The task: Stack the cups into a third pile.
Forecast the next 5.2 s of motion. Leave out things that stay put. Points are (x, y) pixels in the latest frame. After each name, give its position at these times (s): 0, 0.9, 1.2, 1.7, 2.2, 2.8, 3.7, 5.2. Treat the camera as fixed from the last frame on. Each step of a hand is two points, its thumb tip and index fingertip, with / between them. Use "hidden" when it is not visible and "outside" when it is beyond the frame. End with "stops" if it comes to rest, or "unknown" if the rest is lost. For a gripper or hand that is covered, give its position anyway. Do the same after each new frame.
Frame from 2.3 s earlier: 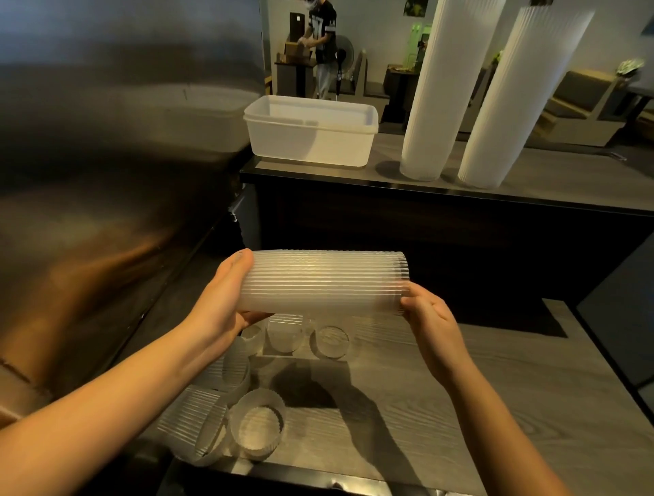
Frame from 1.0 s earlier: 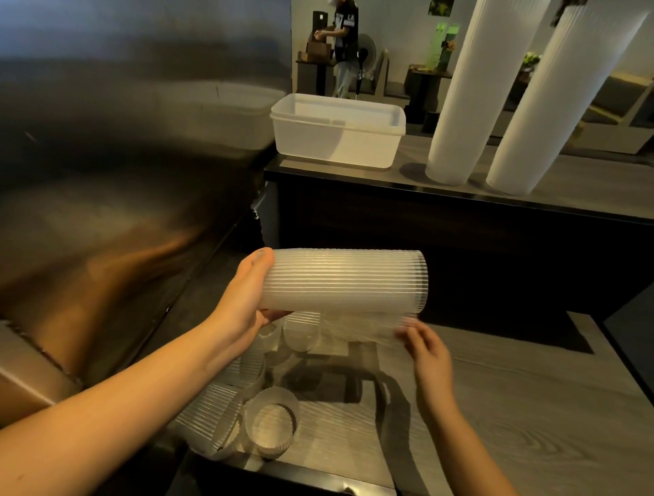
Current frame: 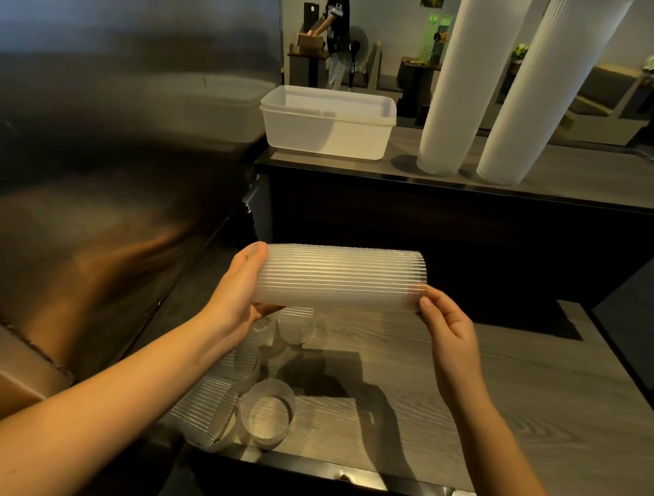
stack of ribbed translucent cups: (339, 277) (342, 272) (340, 271) (339, 272) (339, 271) (342, 273) (341, 273) (323, 259)
ribbed clear plastic cup: (295, 324) (295, 324) (292, 320) (433, 289) (448, 269) (421, 272) hidden hidden
ribbed clear plastic cup: hidden hidden hidden (296, 331) (296, 331) (296, 331) (308, 325) (410, 247)
left hand: (265, 248)/(270, 242) (263, 244)/(270, 240) (262, 242)/(267, 238) (261, 244)/(266, 239) (262, 244)/(267, 240) (262, 246)/(268, 242) (259, 244)/(265, 241) (241, 236)/(252, 235)
right hand: (422, 299)/(407, 282) (307, 316)/(309, 313) (299, 317)/(298, 313) (439, 296)/(431, 296) (461, 293)/(445, 283) (427, 306)/(415, 295) (327, 327)/(318, 321) (414, 258)/(398, 254)

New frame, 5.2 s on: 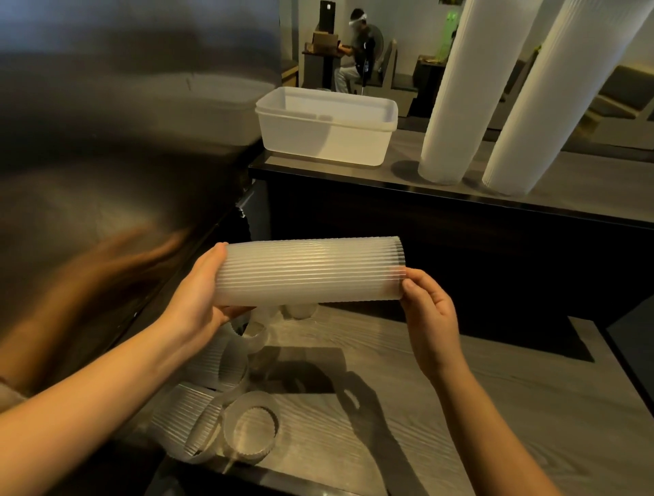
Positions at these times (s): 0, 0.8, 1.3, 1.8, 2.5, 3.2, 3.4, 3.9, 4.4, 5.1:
stack of ribbed translucent cups: (309, 271) (313, 269) (313, 269) (313, 270) (312, 271) (309, 271) (311, 270) (315, 271) (322, 277) (296, 325)
ribbed clear plastic cup: (299, 310) hidden hidden (299, 323) (304, 340) (437, 260) (421, 268) (401, 266) hidden hidden
ribbed clear plastic cup: hidden hidden hidden hidden (305, 347) (305, 347) (305, 347) (305, 347) (314, 352) (396, 311)
left hand: (225, 245)/(238, 243) (222, 244)/(232, 238) (221, 246)/(232, 240) (222, 246)/(233, 239) (226, 246)/(235, 241) (222, 246)/(231, 240) (224, 245)/(233, 240) (223, 247)/(234, 242) (232, 254)/(248, 253) (189, 332)/(206, 324)

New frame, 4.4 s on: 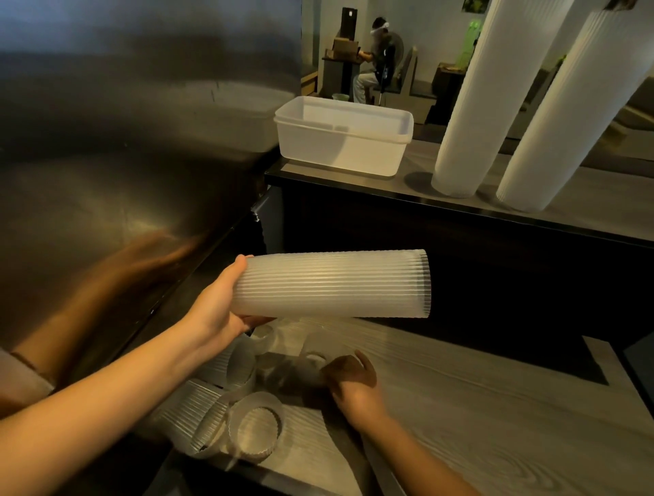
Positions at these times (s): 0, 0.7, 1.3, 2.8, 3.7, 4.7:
stack of ribbed translucent cups: (332, 284) (304, 331) (257, 397) (222, 456) (225, 451) (213, 425)
ribbed clear plastic cup: (321, 358) (403, 324) (381, 392) hidden hidden hidden
ribbed clear plastic cup: (255, 425) (255, 425) (255, 425) hidden (319, 359) hidden
left hand: (246, 258)/(261, 258) (202, 331)/(218, 325) (131, 449)/(159, 423) outside outside/(114, 493) outside/(102, 486)
right hand: (328, 371)/(318, 367) (386, 333)/(380, 324) (384, 365)/(367, 367) (281, 410)/(281, 420) (298, 388)/(293, 366) (225, 419)/(218, 407)

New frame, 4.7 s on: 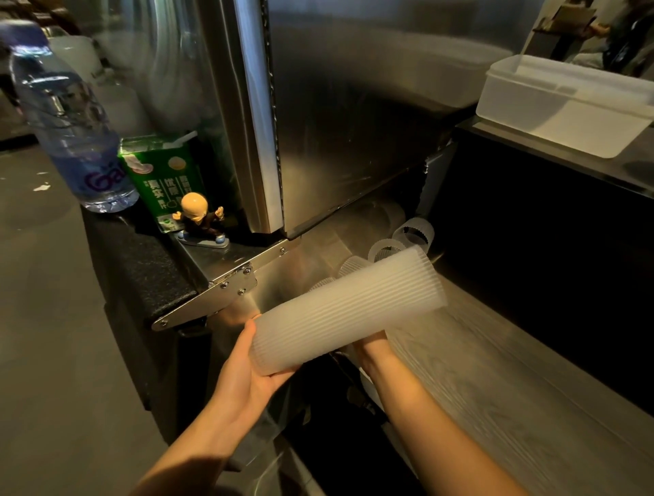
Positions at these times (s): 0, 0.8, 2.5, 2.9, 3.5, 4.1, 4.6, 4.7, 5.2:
stack of ribbed translucent cups: (347, 311) (347, 311) hidden (353, 309) (351, 306) (350, 299) stops
ribbed clear plastic cup: (323, 284) (455, 267) hidden hidden hidden hidden hidden hidden hidden
ribbed clear plastic cup: (354, 267) (354, 267) hidden (415, 246) (438, 256) hidden hidden hidden hidden
ribbed clear plastic cup: hidden hidden hidden hidden hidden hidden (332, 345) (362, 331) (470, 246)
right hand: (349, 317)/(344, 308) (456, 286)/(445, 277) unknown

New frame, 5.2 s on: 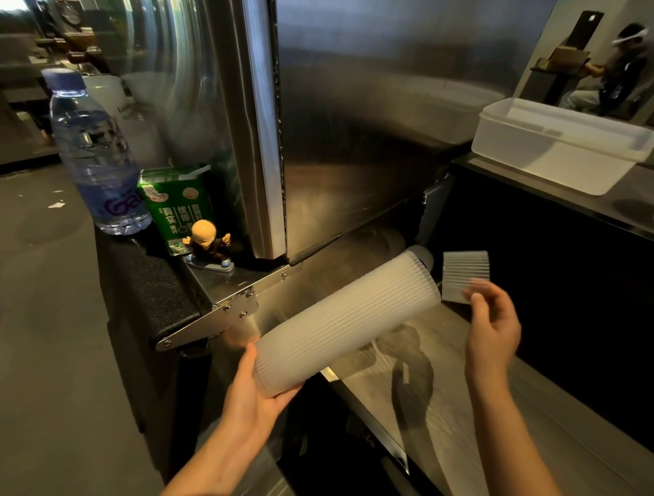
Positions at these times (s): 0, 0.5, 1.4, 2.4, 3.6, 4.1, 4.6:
ribbed clear plastic cup: (465, 276) (428, 290) hidden hidden hidden hidden hidden
ribbed clear plastic cup: hidden hidden (359, 352) (443, 280) hidden hidden hidden
ribbed clear plastic cup: (385, 275) (385, 275) hidden hidden hidden hidden (461, 285)
right hand: (475, 294)/(469, 281) (446, 306)/(428, 299) (363, 341)/(356, 341) (463, 300)/(447, 297) (389, 315)/(390, 314) (424, 307)/(417, 301) (480, 290)/(472, 281)

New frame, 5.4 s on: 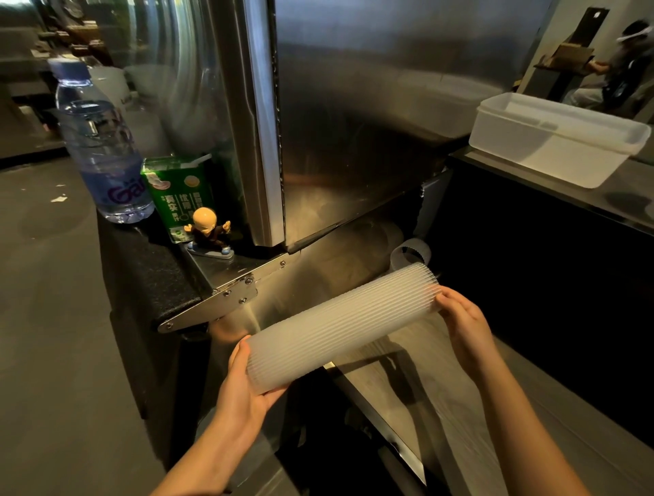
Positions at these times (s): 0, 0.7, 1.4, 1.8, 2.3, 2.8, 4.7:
stack of ribbed translucent cups: (343, 327) (345, 323) (349, 313) (351, 313) (352, 317) (350, 324) hidden
ribbed clear plastic cup: (411, 254) (411, 254) (410, 247) (417, 249) (463, 266) (472, 274) hidden
right hand: (435, 296)/(424, 287) (434, 275)/(442, 265) (424, 258)/(430, 243) (439, 247)/(434, 244) (436, 257)/(431, 259) (445, 264)/(436, 264) unknown

